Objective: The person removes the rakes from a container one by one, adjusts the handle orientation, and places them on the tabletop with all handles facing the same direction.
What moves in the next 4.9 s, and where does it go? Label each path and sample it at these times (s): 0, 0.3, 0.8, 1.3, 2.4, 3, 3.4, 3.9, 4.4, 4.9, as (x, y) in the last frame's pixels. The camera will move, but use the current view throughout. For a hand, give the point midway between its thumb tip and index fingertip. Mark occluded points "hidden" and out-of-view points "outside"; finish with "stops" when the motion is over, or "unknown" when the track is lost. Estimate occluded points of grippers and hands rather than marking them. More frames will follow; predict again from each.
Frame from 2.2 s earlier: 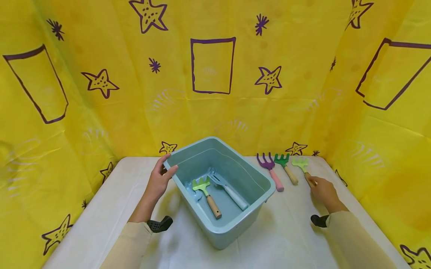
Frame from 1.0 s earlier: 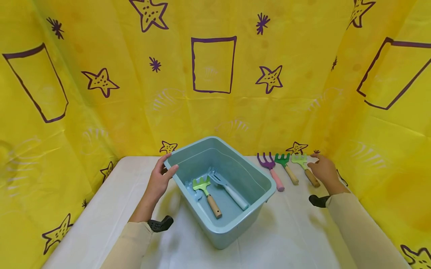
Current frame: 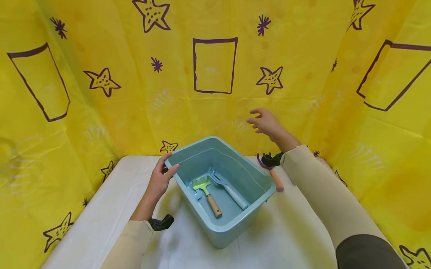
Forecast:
pale blue fork rake: (227, 189) (227, 189) (227, 189) (227, 189) (220, 194) (218, 192) (222, 181) (221, 175) (221, 169) (231, 153)
right hand: (247, 117) (228, 120) (206, 144) (207, 163) (206, 189) (209, 193) (216, 183) (217, 177) (218, 171) (229, 155)

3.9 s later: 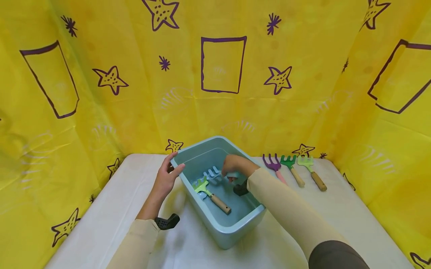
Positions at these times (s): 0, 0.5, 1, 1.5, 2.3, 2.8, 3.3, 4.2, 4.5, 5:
pale blue fork rake: (228, 175) (227, 169) (238, 154) (264, 152) (292, 176) (304, 198) (309, 214) (300, 222) stops
right hand: (223, 177) (224, 171) (235, 156) (261, 154) (291, 179) (301, 198) (307, 218) (298, 227) (298, 227) (300, 218)

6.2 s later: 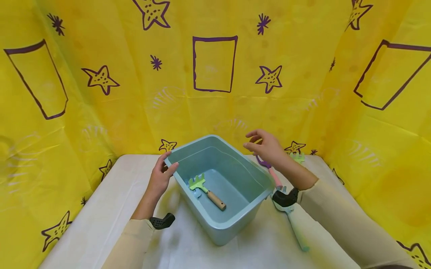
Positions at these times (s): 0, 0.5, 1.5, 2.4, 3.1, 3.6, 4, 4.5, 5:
light green rake with wooden handle: (208, 192) (208, 192) (208, 192) (209, 187) (214, 176) (215, 177) (213, 175) (208, 165) (216, 151)
right hand: (243, 142) (209, 144) (195, 178) (199, 192) (209, 178) (217, 181) (213, 177) (208, 167) (216, 155)

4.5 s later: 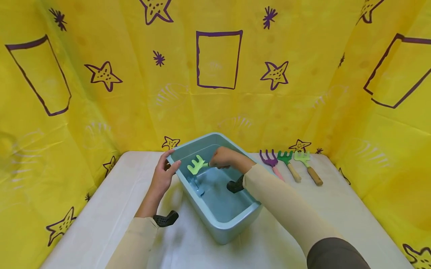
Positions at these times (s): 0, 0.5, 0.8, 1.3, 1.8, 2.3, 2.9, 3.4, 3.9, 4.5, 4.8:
light green rake with wooden handle: (211, 164) (219, 150) (228, 145) (257, 141) (288, 156) (314, 176) (322, 197) (319, 204) (315, 203) (313, 203) (312, 201)
right hand: (211, 166) (219, 154) (228, 148) (256, 145) (287, 158) (314, 177) (324, 200) (323, 207) (319, 208) (317, 208) (318, 203)

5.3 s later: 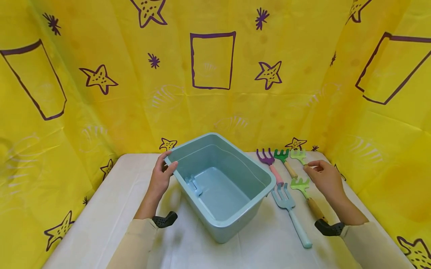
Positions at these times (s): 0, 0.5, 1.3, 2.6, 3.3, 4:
pale blue fork rake: (198, 191) (198, 191) (198, 191) (205, 195) (213, 190) (214, 174)
right hand: (306, 167) (268, 142) (194, 159) (195, 198) (207, 194) (212, 177)

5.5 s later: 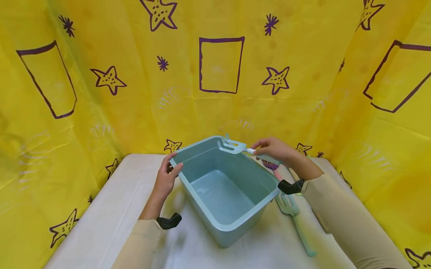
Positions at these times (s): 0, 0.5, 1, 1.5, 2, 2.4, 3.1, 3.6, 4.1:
pale blue fork rake: (252, 151) (282, 156) (312, 169) (344, 183) (351, 194) (350, 200) (349, 201) (344, 195) (337, 183)
right hand: (250, 153) (281, 157) (311, 171) (344, 186) (354, 198) (354, 203) (363, 219) (359, 213) (349, 199)

